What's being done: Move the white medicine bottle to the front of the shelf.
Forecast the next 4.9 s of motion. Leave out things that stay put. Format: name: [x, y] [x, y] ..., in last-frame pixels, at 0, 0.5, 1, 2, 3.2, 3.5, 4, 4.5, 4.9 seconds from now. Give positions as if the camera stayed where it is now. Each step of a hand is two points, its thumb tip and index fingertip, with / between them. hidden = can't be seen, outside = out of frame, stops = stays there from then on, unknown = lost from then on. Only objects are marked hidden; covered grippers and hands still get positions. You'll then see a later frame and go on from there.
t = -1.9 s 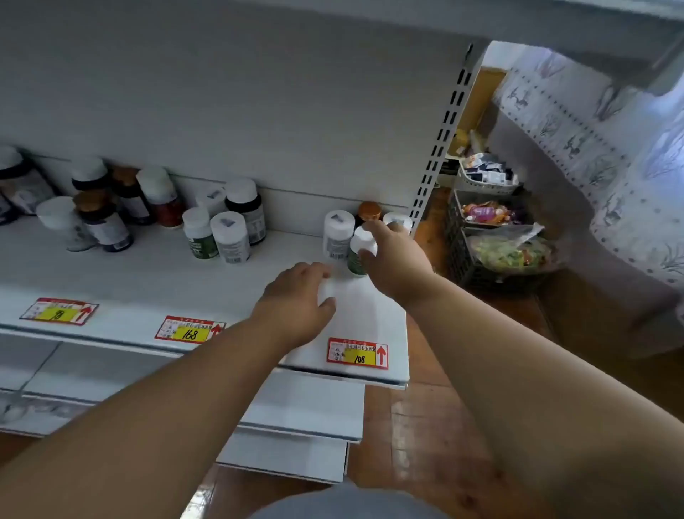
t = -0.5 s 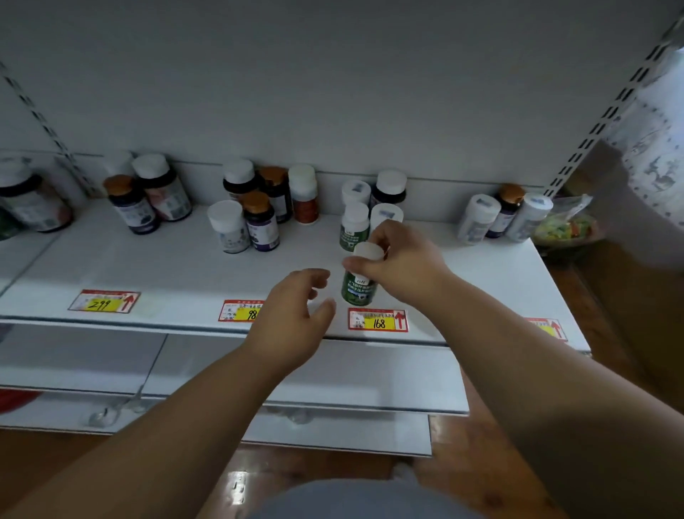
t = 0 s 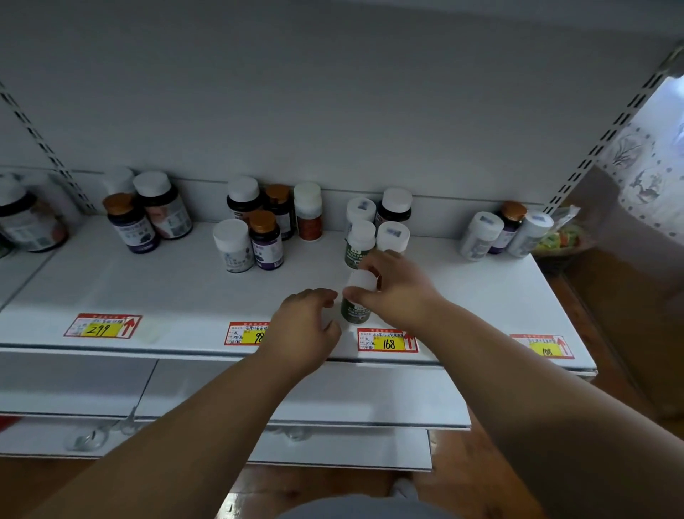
white medicine bottle: [481, 235] [481, 235] [479, 234] [516, 282] [574, 287] [541, 300] [536, 302] stops
white medicine bottle: [529, 233] [529, 233] [529, 233] [529, 233] [529, 233] [529, 233] [529, 233] [527, 227] [578, 246]
left hand: [335, 320]/[334, 290] [342, 309]/[335, 273] [461, 263]/[450, 233] [514, 286]/[492, 266] [588, 307]/[556, 279] [537, 315]/[520, 273] [514, 325]/[516, 293] [549, 280]/[546, 258] [563, 259]/[558, 239]
right hand: [343, 289]/[361, 275] [380, 270]/[387, 259] [484, 231]/[492, 208] [526, 243]/[519, 241] [590, 267]/[584, 261] [545, 306]/[546, 283] [543, 317]/[547, 283] [526, 231]/[537, 217] [601, 223]/[584, 220]

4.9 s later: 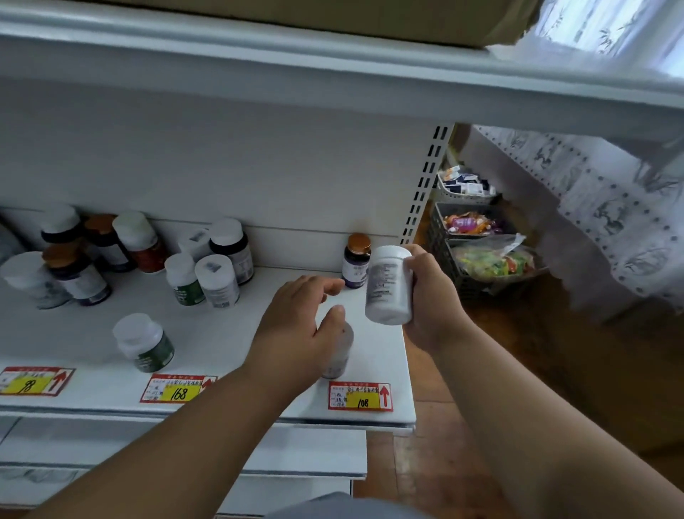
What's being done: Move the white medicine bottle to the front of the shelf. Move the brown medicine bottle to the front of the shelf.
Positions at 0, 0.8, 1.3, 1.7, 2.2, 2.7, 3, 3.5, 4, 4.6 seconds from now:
white medicine bottle: [389, 285] [345, 367] [399, 348] [401, 339] [360, 348] stops
brown bottle with orange cap and purple label: [356, 260] [356, 260] [356, 260] [356, 260] [356, 260] [356, 260] [353, 264] [344, 270] [249, 354] outside
left hand: [337, 302]/[343, 280] [272, 378]/[297, 367] [399, 385]/[379, 335] [380, 358]/[365, 314] [316, 360]/[330, 336] [323, 354]/[328, 329] [320, 325]/[323, 304] [316, 301]/[303, 279] [199, 398]/[210, 352] outside
right hand: [401, 262]/[386, 258] [361, 333]/[348, 310] [391, 299]/[414, 312] [403, 327]/[412, 311] [358, 358]/[360, 331] [363, 288]/[367, 270] [358, 255]/[359, 239] [353, 234]/[357, 224] [209, 297]/[237, 294] outside

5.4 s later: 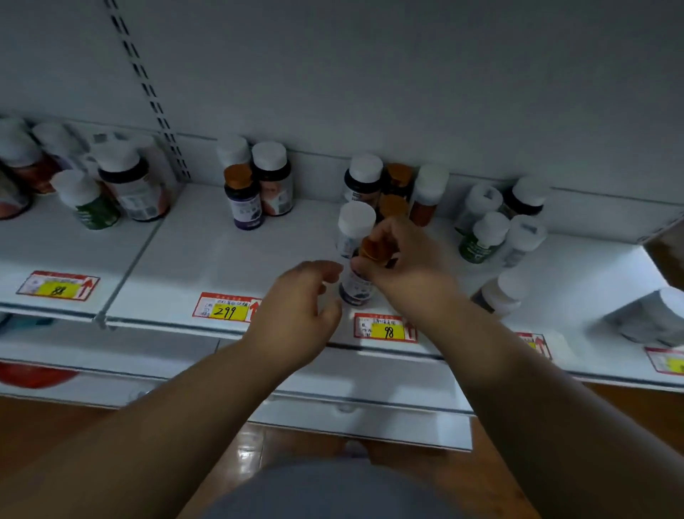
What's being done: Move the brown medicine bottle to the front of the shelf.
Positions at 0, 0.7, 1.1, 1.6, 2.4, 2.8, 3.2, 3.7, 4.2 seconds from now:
brown bottle with orange cap and purple label: [392, 209] [392, 209] [389, 224] [426, 203] [403, 257] [404, 266] [392, 281] [391, 281] hidden
left hand: [338, 296]/[342, 265] [326, 279]/[337, 260] [356, 240]/[364, 216] [366, 215]/[375, 192] [394, 283]/[399, 273] [361, 281]/[370, 267] [355, 283]/[367, 266] [356, 284]/[363, 268] [456, 258]/[458, 232]
right hand: [352, 262]/[374, 246] [379, 248]/[379, 249] [394, 209]/[398, 203] [455, 163]/[459, 163] [426, 220]/[436, 199] [408, 258]/[412, 242] [396, 277]/[398, 262] [393, 279]/[394, 261] [496, 234]/[497, 221]

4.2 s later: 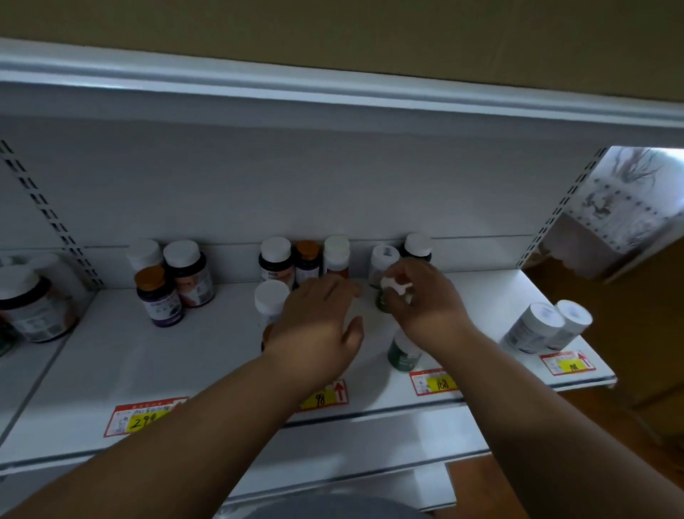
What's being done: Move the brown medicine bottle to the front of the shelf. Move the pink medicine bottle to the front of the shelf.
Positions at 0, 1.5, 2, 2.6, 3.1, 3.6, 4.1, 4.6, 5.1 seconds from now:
green-label bottle with white cap: [391, 291] [445, 315] [431, 337] stops
white medicine bottle: [421, 286] [421, 286] [421, 286] [421, 286] [446, 275] [486, 296] [560, 359] [629, 327] [570, 323]
left hand: [356, 318]/[355, 295] [448, 329]/[424, 300] [413, 364]/[406, 320] [426, 346]/[411, 303] [436, 293]/[419, 272] [483, 315]/[462, 299] [551, 355]/[538, 344] [615, 323]/[590, 308] [588, 328]/[564, 295]
right hand: [388, 289]/[386, 278] [458, 287]/[463, 279] [439, 336]/[441, 320] [440, 275]/[440, 270] [465, 255]/[448, 254] [496, 274]/[469, 270] [585, 330]/[559, 326] [648, 291]/[646, 287] [587, 317]/[595, 304]

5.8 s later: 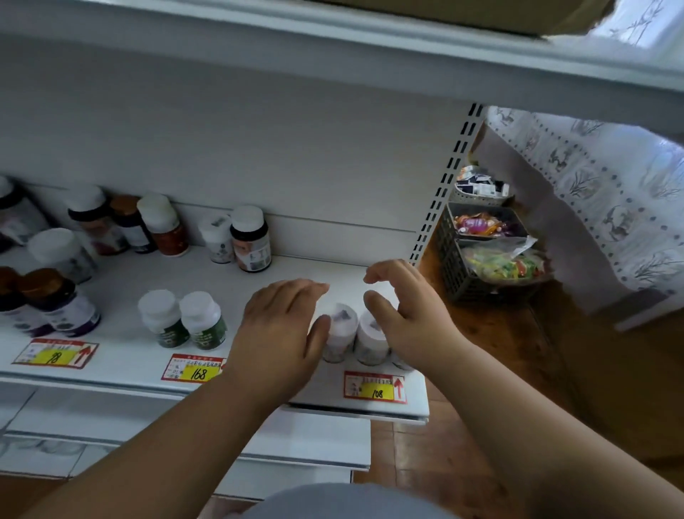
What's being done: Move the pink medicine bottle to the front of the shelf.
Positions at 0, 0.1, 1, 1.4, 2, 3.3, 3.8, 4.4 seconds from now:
dark bottle with pink label and white cap: [251, 239] [251, 239] [235, 241] [175, 296] outside outside outside outside
white medicine bottle: [218, 238] [218, 238] [218, 238] [218, 238] [218, 238] [218, 238] [218, 238] [202, 226]
left hand: [324, 316]/[322, 291] [288, 308]/[289, 287] [146, 258]/[157, 230] [76, 321]/[109, 270] outside outside outside [33, 239]/[44, 215]
right hand: [366, 291]/[365, 275] [322, 278]/[321, 266] [224, 207]/[240, 190] [145, 246]/[152, 242] outside outside outside [147, 221]/[172, 200]

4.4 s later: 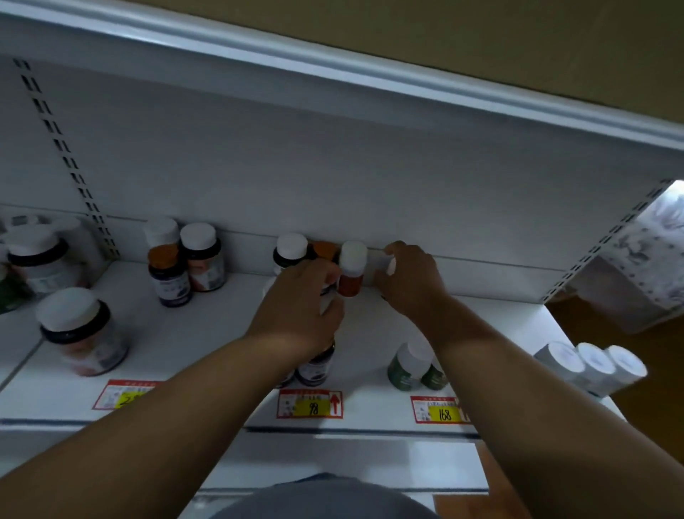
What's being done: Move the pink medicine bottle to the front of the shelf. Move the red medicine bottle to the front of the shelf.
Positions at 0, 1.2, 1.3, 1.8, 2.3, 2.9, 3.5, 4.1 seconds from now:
white medicine bottle: [388, 270] [386, 354] [418, 367] [632, 362] [580, 314] [545, 328] [542, 335] [542, 335]
left hand: [339, 297]/[340, 273] [349, 393]/[349, 336] [387, 410]/[384, 346] [613, 381]/[589, 354] [587, 408]/[587, 367] [571, 397]/[566, 354] [552, 372]/[550, 334] [364, 341]/[363, 307]
right hand: [377, 270]/[388, 249] [407, 327]/[384, 318] [448, 342]/[423, 330] outside/[675, 337] [593, 310]/[596, 291] [548, 332]/[551, 328] [545, 312]/[544, 310] [363, 270]/[365, 246]

